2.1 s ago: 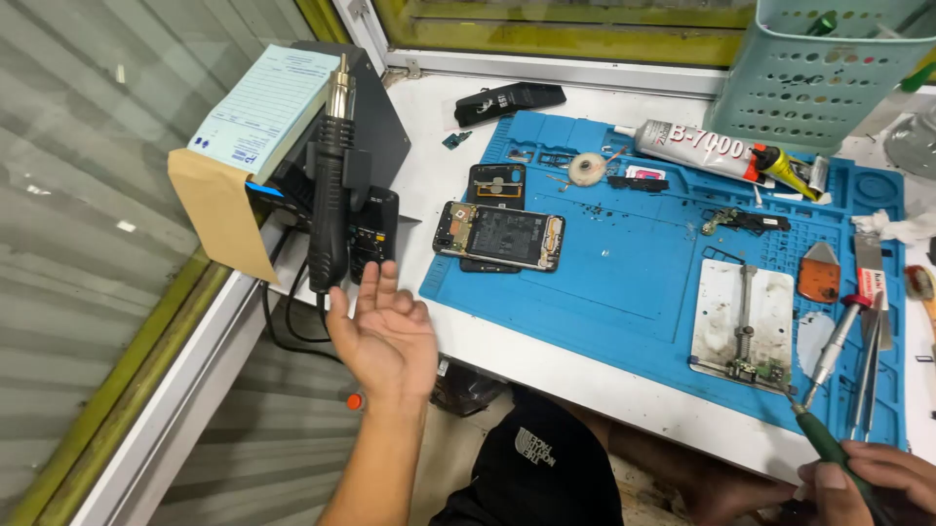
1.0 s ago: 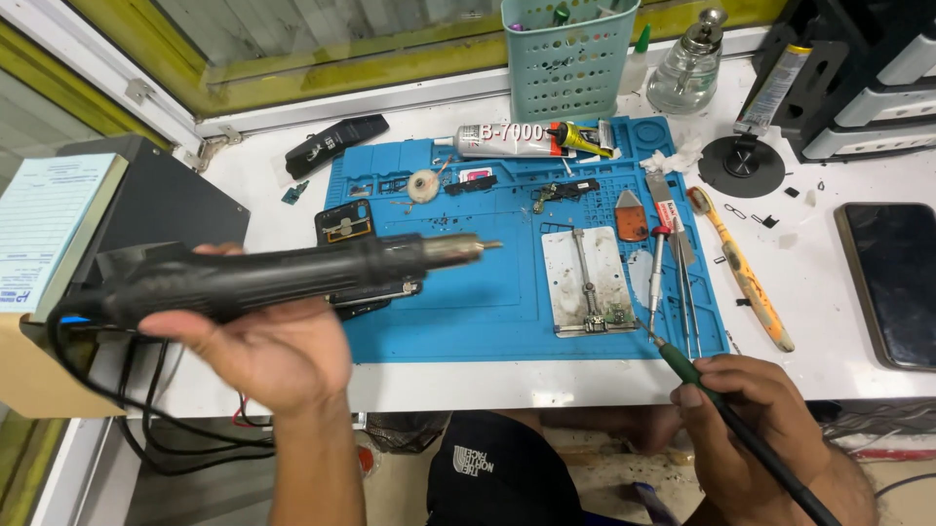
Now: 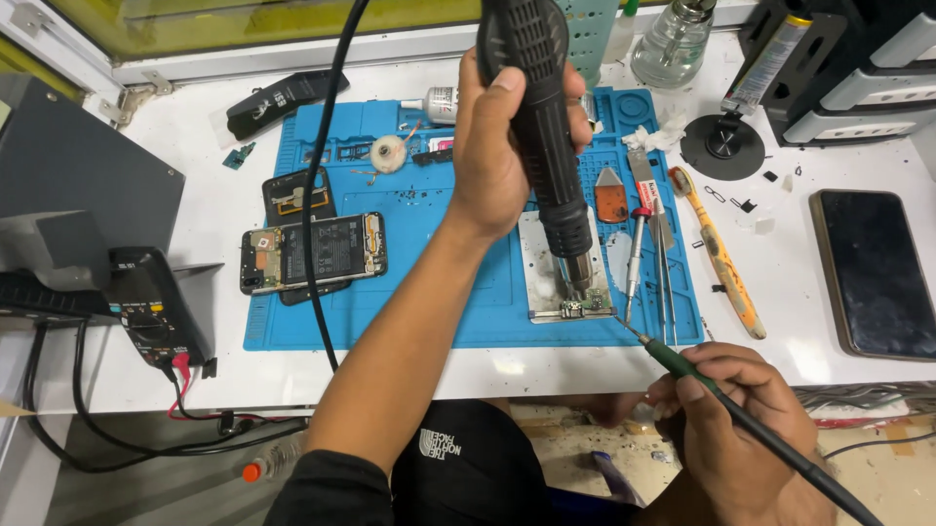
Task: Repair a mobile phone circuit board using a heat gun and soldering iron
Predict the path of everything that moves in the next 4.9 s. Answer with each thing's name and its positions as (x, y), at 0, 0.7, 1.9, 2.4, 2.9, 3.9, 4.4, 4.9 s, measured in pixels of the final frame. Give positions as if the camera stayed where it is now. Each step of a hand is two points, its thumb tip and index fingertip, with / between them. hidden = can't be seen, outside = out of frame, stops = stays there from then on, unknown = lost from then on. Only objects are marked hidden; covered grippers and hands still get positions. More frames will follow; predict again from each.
black heat gun: (544, 139) (535, 146) (526, 148) stops
green and black soldering iron: (739, 415) (669, 403) (684, 243) (680, 238) (678, 238) (684, 240) stops
left hand: (517, 75)/(536, 59) (486, 101)/(535, 85) (477, 103)/(518, 73) (478, 108)/(512, 64) (485, 111)/(503, 58) stops
right hand: (690, 375)/(705, 378) (635, 370)/(666, 361) (657, 264)/(675, 229) (647, 265)/(662, 231) (646, 269)/(664, 238) stops

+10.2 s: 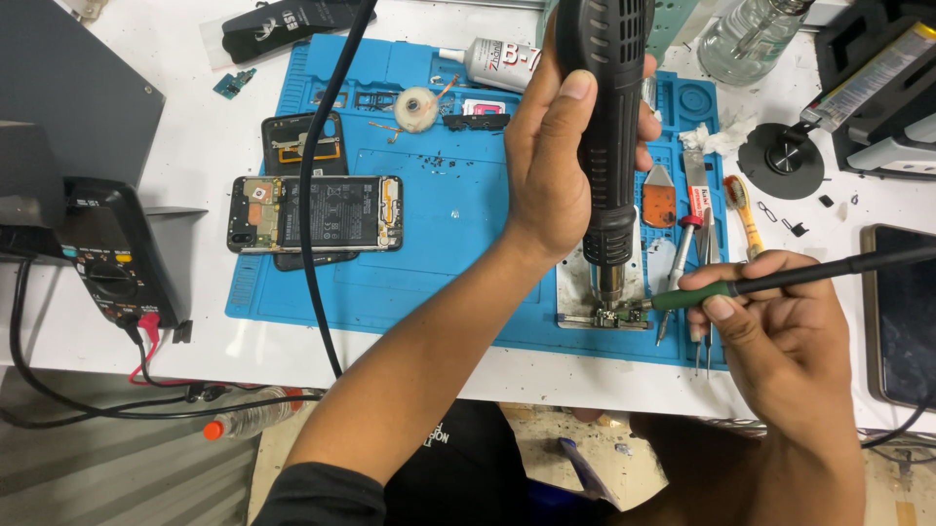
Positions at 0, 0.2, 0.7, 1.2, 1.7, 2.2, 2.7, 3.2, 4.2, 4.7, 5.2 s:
green and black soldering iron: (775, 279) (776, 279) (779, 410) (744, 420) (738, 424) (738, 425) (735, 428) stops
right hand: (718, 307)/(751, 280) (716, 309)/(750, 281) (730, 381)/(785, 395) (678, 377)/(663, 387) (674, 375)/(679, 409) (676, 377)/(709, 414) (676, 384)/(731, 412) (680, 385)/(743, 416) (676, 384)/(733, 415) stops

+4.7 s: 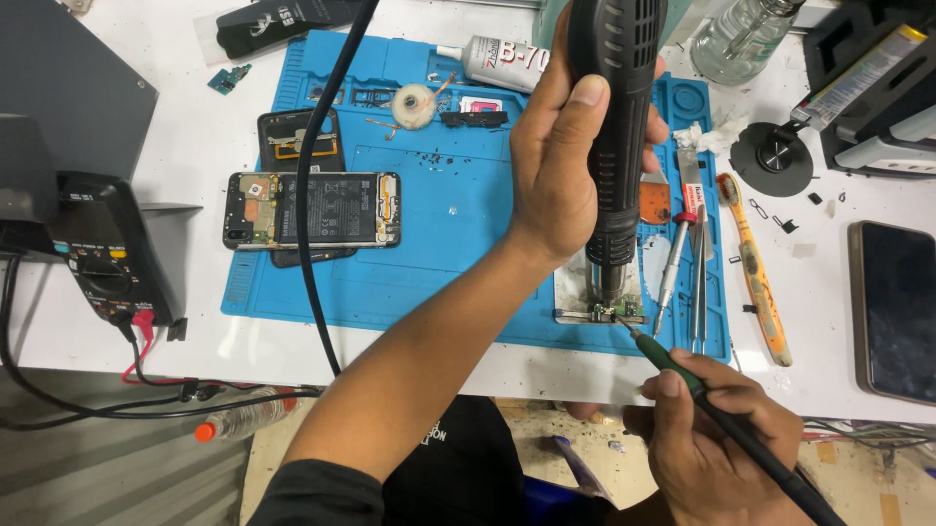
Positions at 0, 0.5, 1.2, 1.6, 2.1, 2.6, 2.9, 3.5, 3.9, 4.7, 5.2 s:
black heat gun: (619, 140) (618, 141) (615, 139) (615, 137) (607, 128) (579, 113) (571, 104) (569, 103) (523, 61) outside outside
green and black soldering iron: (728, 424) (727, 423) (718, 423) (720, 422) (721, 416) (726, 416) (727, 419) (734, 420) (834, 447) (823, 378) (817, 381)
left hand: (596, 88)/(609, 8) (596, 90)/(605, 8) (594, 85)/(617, 15) (592, 84)/(614, 14) (578, 77)/outside (540, 54)/(580, 2) (524, 44)/outside (525, 45)/outside (434, 27)/outside outside outside
right hand: (676, 380)/(731, 407) (677, 378)/(730, 407) (665, 378)/(716, 406) (666, 380)/(721, 403) (669, 373)/(720, 399) (672, 377)/(723, 398) (666, 373)/(717, 392) (676, 372)/(729, 401) (767, 387)/(826, 414) (845, 406)/(817, 374) (844, 402)/(830, 366)

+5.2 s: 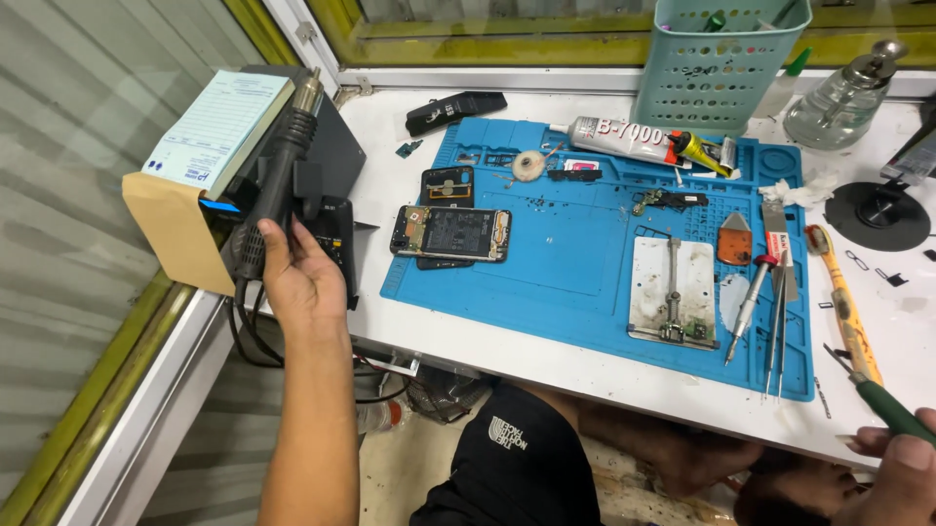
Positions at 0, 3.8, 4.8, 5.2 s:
black heat gun: (278, 183) (326, 237) stops
green and black soldering iron: (898, 418) (859, 383) (745, 404) (731, 402)
left hand: (265, 225)/(272, 218) outside outside (635, 516)/outside
right hand: (919, 435)/(920, 409) (780, 341)/(829, 352) (710, 367)/(744, 392) (698, 363)/(735, 392)

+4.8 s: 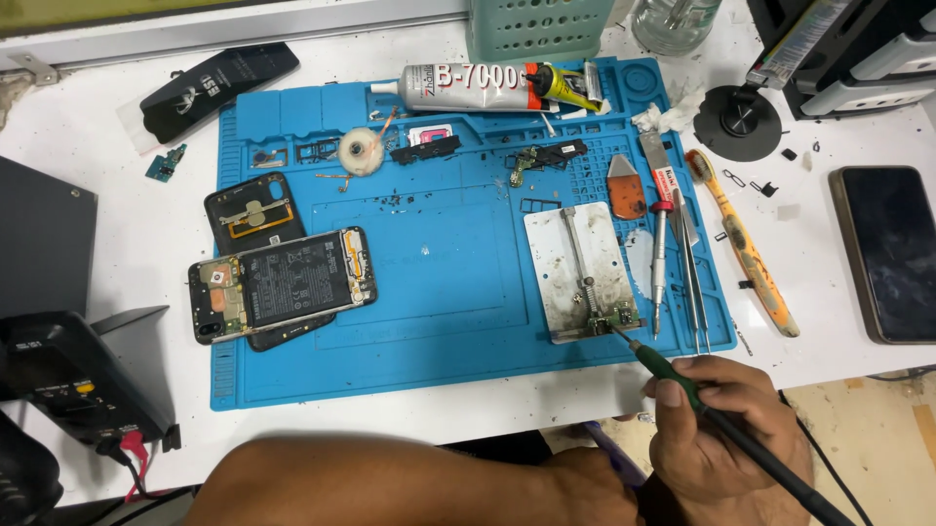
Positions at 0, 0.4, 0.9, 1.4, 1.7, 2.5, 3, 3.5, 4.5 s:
green and black soldering iron: (721, 421) (703, 418) (705, 422) (700, 422) (690, 428) (692, 432) (689, 434) (692, 434) (707, 426)
left hand: outside (615, 522)/outside (603, 524)/outside (599, 525)/outside outside (594, 517)/outside (589, 516)/outside (598, 512)/outside (587, 522)/outside
right hand: (672, 384)/(712, 401) (655, 380)/(701, 401) (656, 383)/(704, 400) (652, 387)/(699, 410) (649, 394)/(684, 423) (646, 393)/(687, 415) (642, 401)/(681, 416) (644, 397)/(684, 414) (659, 388)/(700, 404)

